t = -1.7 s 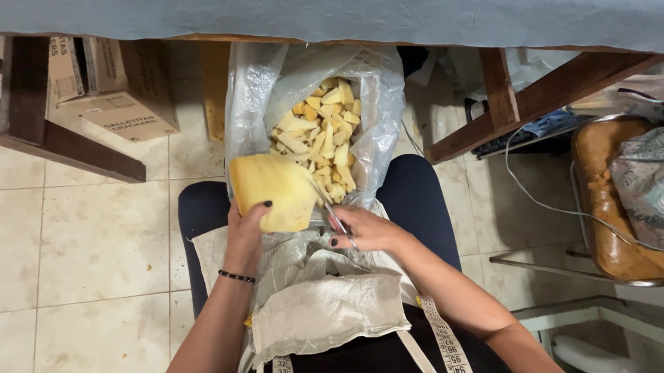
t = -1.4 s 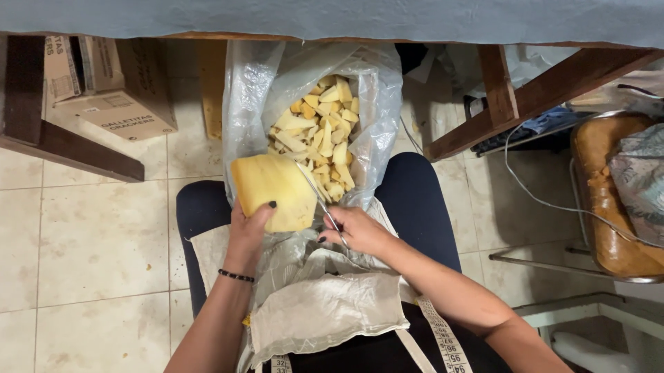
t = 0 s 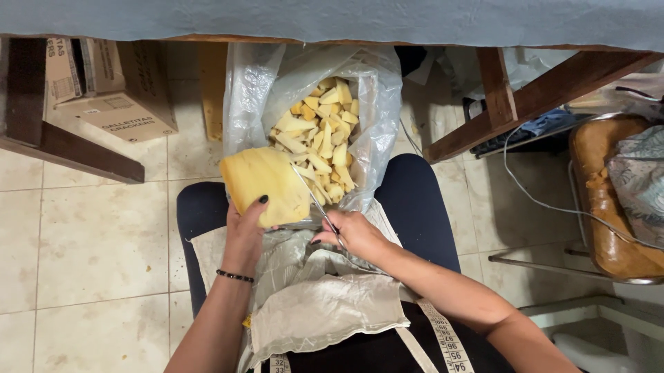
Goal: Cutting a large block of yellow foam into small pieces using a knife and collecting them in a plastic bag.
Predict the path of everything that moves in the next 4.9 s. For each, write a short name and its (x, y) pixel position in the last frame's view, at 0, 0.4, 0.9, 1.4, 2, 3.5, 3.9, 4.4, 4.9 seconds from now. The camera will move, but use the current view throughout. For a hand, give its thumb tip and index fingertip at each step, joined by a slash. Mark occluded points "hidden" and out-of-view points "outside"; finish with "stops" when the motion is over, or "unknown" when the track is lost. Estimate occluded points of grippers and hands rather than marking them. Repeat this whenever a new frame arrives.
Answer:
yellow foam block: (266, 186) (265, 185) (279, 199) (279, 196) (286, 199) (279, 194) (277, 194) (273, 191) (299, 185)
metal scissors: (321, 208) (327, 203) (326, 208) (328, 199) (325, 191) (337, 190) (325, 199) (336, 192) (349, 189)
left hand: (267, 194)/(257, 186) (265, 196)/(255, 187) (280, 207)/(265, 189) (275, 203)/(261, 192) (282, 218)/(270, 190) (272, 206)/(264, 184) (276, 207)/(261, 183) (267, 204)/(256, 183) (287, 209)/(270, 178)
right hand: (315, 239)/(332, 234) (324, 237)/(333, 229) (319, 236)/(336, 223) (323, 225)/(335, 223) (324, 232)/(340, 200) (338, 215)/(344, 220) (323, 239)/(339, 224) (335, 221)/(342, 217) (322, 203)/(330, 184)

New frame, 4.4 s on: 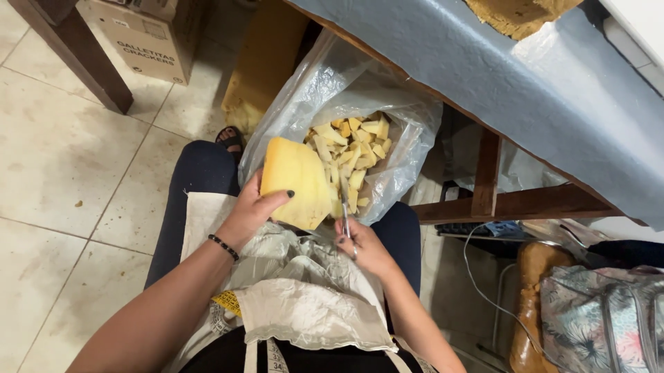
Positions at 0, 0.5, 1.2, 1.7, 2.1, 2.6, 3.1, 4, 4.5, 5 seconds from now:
yellow foam block: (297, 183) (323, 189) (313, 187) (293, 199) (294, 194) (295, 193) (300, 200) (293, 210) (295, 225) (293, 221)
metal scissors: (344, 210) (365, 213) (373, 203) (337, 209) (337, 212) (351, 220) (340, 218) (357, 215) (346, 244) (336, 242)
left hand: (289, 193)/(282, 169) (304, 206)/(296, 170) (306, 200)/(303, 188) (294, 210)/(284, 206) (294, 204)/(282, 203) (293, 199)/(285, 198) (298, 208)/(291, 204) (278, 211)/(275, 185) (280, 221)/(282, 196) (279, 217)/(279, 194)
right hand: (334, 236)/(338, 235) (337, 214)/(350, 200) (346, 232)/(350, 216) (322, 243)/(341, 238) (321, 240)/(338, 240) (341, 249)/(342, 239) (326, 255)/(342, 249) (340, 259)/(346, 251) (346, 293)/(342, 263) (327, 273)/(340, 268)

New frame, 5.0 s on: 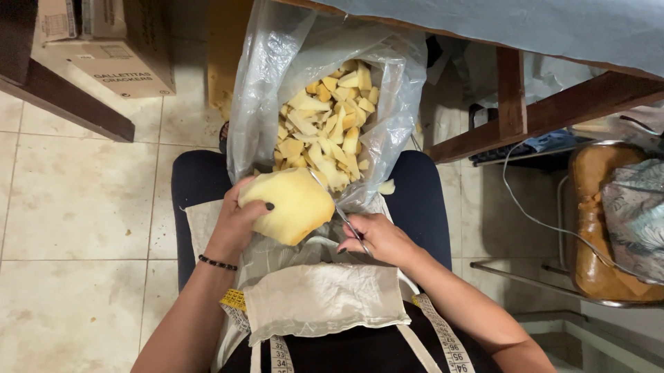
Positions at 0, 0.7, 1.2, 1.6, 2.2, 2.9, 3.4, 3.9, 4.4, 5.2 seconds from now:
yellow foam block: (290, 205) (296, 212) (297, 202) (302, 202) (304, 205) (304, 200) (298, 190) (292, 182) (288, 182) (296, 189)
metal scissors: (340, 213) (343, 211) (344, 205) (360, 196) (347, 198) (351, 196) (356, 182) (363, 192) (343, 187) (345, 190)
left hand: (274, 205)/(270, 182) (279, 206)/(276, 178) (276, 193)/(275, 168) (286, 197)/(284, 166) (292, 197)/(291, 169) (289, 198)/(288, 167) (281, 188)/(271, 159) (278, 181)/(264, 155) (277, 183)/(264, 156) (284, 190)/(273, 156)
right hand: (338, 247)/(352, 238) (344, 248)/(352, 224) (341, 233)/(358, 223) (359, 232)/(368, 209) (343, 227)/(360, 209) (352, 240)/(365, 203) (353, 214)/(371, 206) (357, 237)/(365, 207) (339, 219)/(357, 209) (337, 231)/(353, 201)

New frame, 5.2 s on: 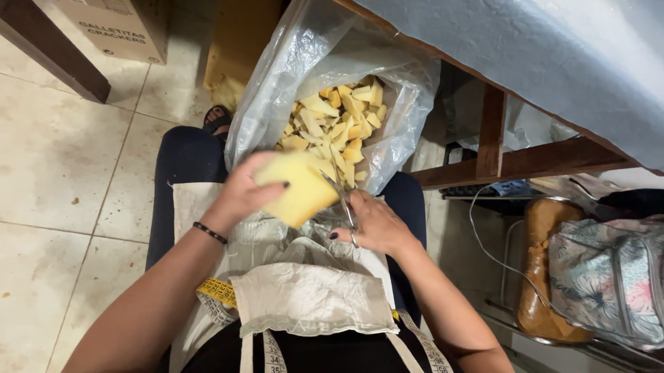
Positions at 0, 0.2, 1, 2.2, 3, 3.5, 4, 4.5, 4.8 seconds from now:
yellow foam block: (298, 188) (299, 195) (319, 180) (297, 205) (300, 205) (298, 202) (300, 204) (300, 202) (296, 197)
metal scissors: (343, 197) (343, 200) (362, 201) (338, 198) (342, 205) (340, 201) (346, 211) (348, 190) (355, 209)
left hand: (286, 186)/(280, 150) (291, 195)/(287, 161) (320, 205)/(336, 178) (304, 187)/(295, 168) (304, 198)/(306, 172) (304, 191)/(301, 167) (305, 195)/(305, 172) (304, 194)/(306, 167) (299, 181)/(290, 158)
right hand: (329, 236)/(347, 209) (323, 230)/(343, 203) (354, 187)/(346, 204) (333, 228)/(354, 216) (342, 244)/(359, 223) (339, 230)/(355, 219) (341, 243)/(353, 226) (341, 214)/(356, 209) (335, 243)/(353, 212)

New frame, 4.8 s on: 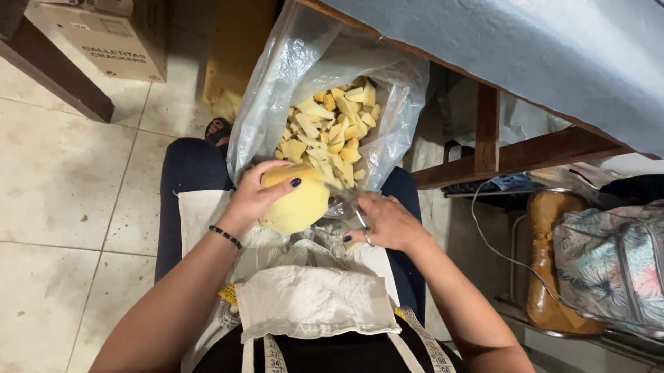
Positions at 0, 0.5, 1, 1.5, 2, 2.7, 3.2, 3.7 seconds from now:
yellow foam block: (296, 198) (291, 197) (289, 187) (289, 181) (285, 174) (409, 174) (400, 173) (385, 177)
metal scissors: (355, 207) (332, 199) (345, 203) (329, 194) (355, 177) (439, 178) (434, 171) (422, 170)
pile of cut foam pieces: (329, 127) (329, 127) (329, 127) (329, 127) (329, 127) (329, 127) (331, 130) (313, 148)
left hand: (298, 183)/(289, 161) (295, 174)/(283, 160) (288, 164)/(274, 156) (291, 169)/(274, 154) (279, 165)/(266, 150) (344, 218)/(348, 212) (336, 183)/(353, 161) (331, 140)/(336, 109)
right hand: (337, 241)/(353, 211) (323, 228)/(342, 218) (333, 236)/(347, 211) (316, 219)/(334, 212) (347, 202)/(348, 207) (424, 179)/(410, 166) (413, 180)/(404, 167) (399, 185)/(391, 173)

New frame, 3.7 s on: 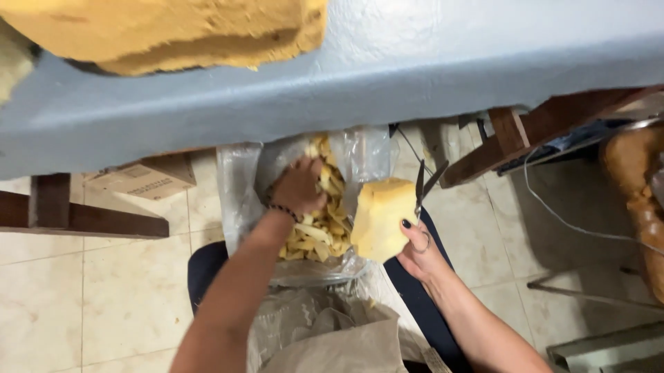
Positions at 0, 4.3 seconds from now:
pile of cut foam pieces: (314, 207) (309, 185)
left hand: (324, 196)/(318, 164) outside

